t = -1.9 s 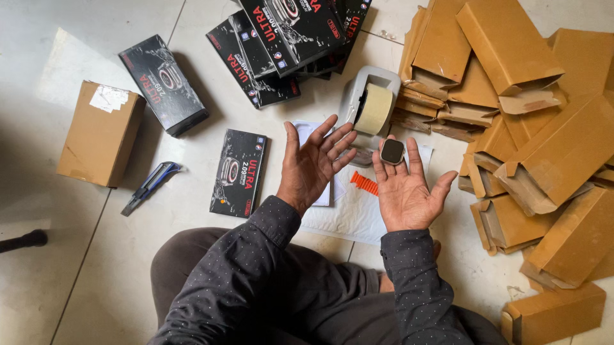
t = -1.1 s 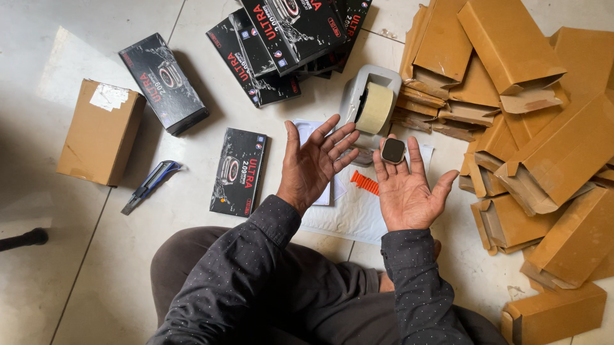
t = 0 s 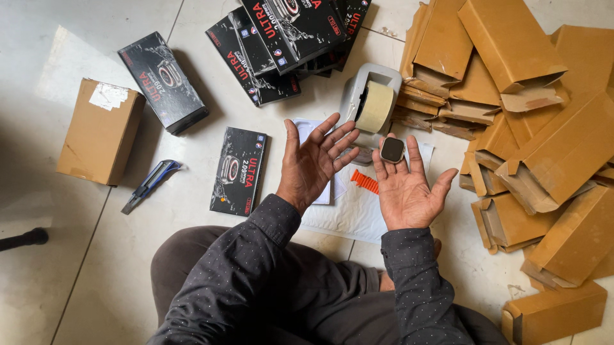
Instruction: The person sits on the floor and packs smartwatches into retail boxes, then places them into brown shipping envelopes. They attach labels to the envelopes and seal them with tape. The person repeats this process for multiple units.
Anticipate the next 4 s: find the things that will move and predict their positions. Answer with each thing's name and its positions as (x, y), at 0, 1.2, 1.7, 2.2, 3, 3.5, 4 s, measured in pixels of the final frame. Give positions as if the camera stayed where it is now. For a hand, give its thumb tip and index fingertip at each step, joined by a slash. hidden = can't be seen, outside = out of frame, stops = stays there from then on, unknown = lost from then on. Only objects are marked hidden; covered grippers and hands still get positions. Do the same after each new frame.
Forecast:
smartwatch body: (391, 149) (386, 151) (366, 169) (361, 170) (343, 147) (299, 113) (315, 129)
white box tray: (316, 162) (312, 165) (339, 187) (368, 207) (362, 185) (318, 153) (328, 167)
left hand: (286, 123)/(339, 116) (299, 159)/(285, 151) (325, 179)/(309, 173) (356, 198)/(361, 183) (336, 174)/(342, 159) (296, 140)/(303, 127) (308, 154)/(314, 144)
right hand: (459, 172)/(409, 138) (434, 165)/(400, 143) (374, 168)/(371, 154) (371, 169)/(376, 158) (399, 171)/(393, 161) (387, 205)/(398, 189) (406, 196)/(403, 191)

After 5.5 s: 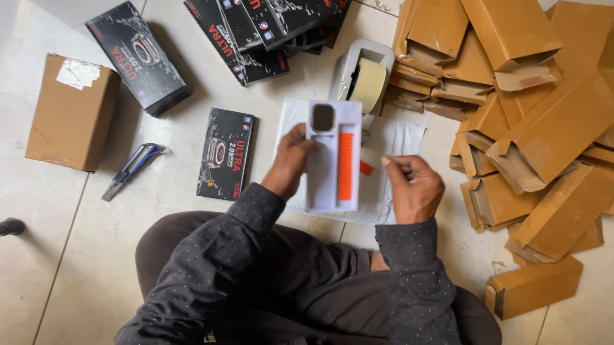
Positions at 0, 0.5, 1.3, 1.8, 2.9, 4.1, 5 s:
smartwatch body: (322, 118) (272, 96) (328, 118) (327, 118) (273, 88) (316, 105) (227, 60)
white box tray: (334, 155) (291, 129) (334, 160) (343, 157) (296, 126) (340, 144) (265, 97)
long orange watch strap: (345, 167) (309, 138) (345, 176) (359, 183) (320, 153) (362, 174) (299, 124)
orange watch strap with buckle: (366, 168) (356, 167) (370, 150) (356, 155) (310, 127) (350, 148) (279, 97)
white charging cable: hidden hidden (382, 208) hidden (399, 161) (330, 159) (257, 110)
left hand: (314, 145)/(320, 136) (271, 120)/(276, 111) (320, 142)/(328, 133) (325, 147)/(329, 130) (274, 113)/(278, 103) (313, 125)/(316, 116) (231, 84)/(237, 79)
right hand: (387, 163)/(390, 162) (359, 178)/(368, 169) (393, 160)/(392, 151) (369, 163)/(374, 166) (413, 164)/(405, 160) (342, 173)/(354, 168) (367, 172)/(359, 168)

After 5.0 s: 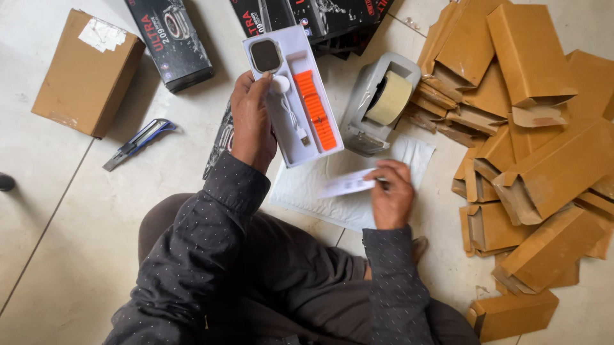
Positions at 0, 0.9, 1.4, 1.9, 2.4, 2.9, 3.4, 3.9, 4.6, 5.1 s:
smartwatch body: (265, 56) (373, 156) (376, 155) (369, 135) (425, 128) (433, 147) (453, 164) hidden hidden hidden
white box tray: (294, 97) (358, 194) (358, 195) (367, 177) (406, 166) (395, 169) (409, 174) (394, 202) hidden hidden
orange watch strap with buckle: (311, 99) (363, 210) (366, 221) (380, 187) (398, 201) (388, 191) (387, 193) hidden hidden hidden
white charging cable: (290, 107) (351, 195) (367, 175) (388, 166) (410, 155) hidden hidden hidden hidden hidden
white paper leaflet: (347, 184) (404, 237) (356, 212) (360, 202) (396, 183) (382, 177) (391, 178) hidden hidden hidden
black ULTRA box lid: (221, 142) (221, 142) (221, 142) (221, 142) (235, 138) (350, 153) (300, 135) (469, 214) (454, 213) (423, 212)
left hand: (265, 78)/(270, 75) (360, 162)/(364, 164) (370, 189)/(369, 160) (367, 161)/(358, 141) (254, 139)/(209, 100) (342, 145)/(331, 108) (293, 158)/(299, 85) (413, 206)/(430, 138) (379, 234)/(444, 165) (387, 206)/(376, 149)
right hand: (374, 184)/(368, 179) (415, 198)/(421, 185) (384, 174)/(390, 165) (368, 179)/(369, 161) (415, 168)/(413, 152) (405, 175)/(402, 161) (414, 181)/(416, 169) (385, 189)/(390, 172) (436, 201)/(407, 161) (401, 189)/(390, 173)

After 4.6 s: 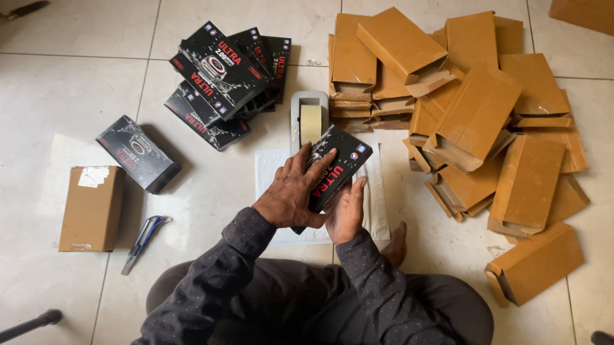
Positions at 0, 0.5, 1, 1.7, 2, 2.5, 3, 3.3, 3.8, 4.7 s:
black ULTRA box lid: (324, 176) (313, 188) (284, 173) (213, 153) (207, 153) (242, 173) (239, 167) (233, 163) (279, 189) hidden
brown cardboard shipping box: (476, 115) (476, 115) (476, 115) (400, 157) (320, 240) (305, 229) (291, 227) (287, 227) (291, 223) (296, 207)
left hand: (321, 225)/(334, 148) (312, 199)/(294, 162) (285, 168)/(289, 177) (216, 148)/(237, 146) (228, 162)/(240, 141) (268, 188)/(268, 161) (255, 176)/(259, 158) (245, 171)/(251, 154) (284, 214)/(270, 170) (286, 178)/(285, 156)
right hand: (364, 178)/(330, 160) (327, 182)/(319, 175) (453, 158)/(426, 164) (477, 156)/(473, 152) (337, 189)/(332, 178) (318, 188)/(311, 188) (312, 191)/(304, 181) (317, 198)/(299, 196) (325, 187)/(316, 186) (309, 182)/(322, 159)

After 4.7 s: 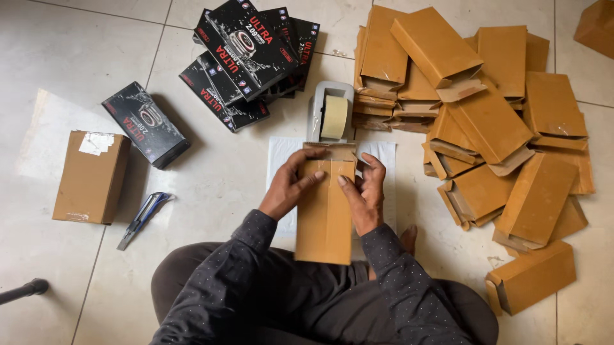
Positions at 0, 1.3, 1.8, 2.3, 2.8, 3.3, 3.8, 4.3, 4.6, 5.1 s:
brown cardboard shipping box: (325, 206) (317, 225) (315, 232) (317, 223) (318, 222) (316, 225) (315, 220) (288, 203) (281, 198) (308, 178)
left hand: (323, 176)/(323, 153) (315, 175)/(317, 172) (335, 205)/(324, 189) (335, 188)/(330, 174) (334, 185)/(328, 168) (326, 188)/(326, 165) (326, 184)/(325, 163) (293, 168)/(282, 151) (282, 171)/(262, 153) (312, 187)/(292, 164)
right hand: (342, 182)/(357, 160) (352, 185)/(343, 177) (349, 187)/(340, 194) (340, 146)/(345, 158) (339, 139)/(346, 151) (333, 169)/(335, 175) (333, 172)/(333, 178) (330, 168)/(332, 176) (326, 170)/(329, 177) (359, 188)/(363, 196)

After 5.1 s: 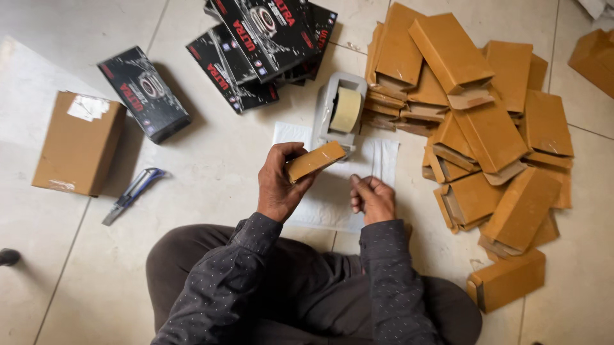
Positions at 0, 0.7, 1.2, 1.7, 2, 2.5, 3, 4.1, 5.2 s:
brown cardboard shipping box: (315, 163) (315, 190) (319, 191) (320, 192) (329, 190) (327, 180) (310, 183) (340, 191) (333, 196)
left hand: (316, 173)/(300, 147) (327, 207)/(315, 169) (332, 207)/(324, 191) (327, 212)/(343, 190) (321, 208)/(345, 179) (346, 189)/(315, 180) (312, 168)/(287, 164) (294, 144)/(290, 170) (301, 164)/(297, 167)
right hand: (356, 179)/(358, 187) (342, 196)/(346, 205) (352, 213)/(358, 223) (340, 206)/(349, 218) (330, 209)/(336, 209) (323, 198)/(321, 199) (320, 200)/(332, 201) (368, 188)/(364, 189) (369, 184)/(363, 186)

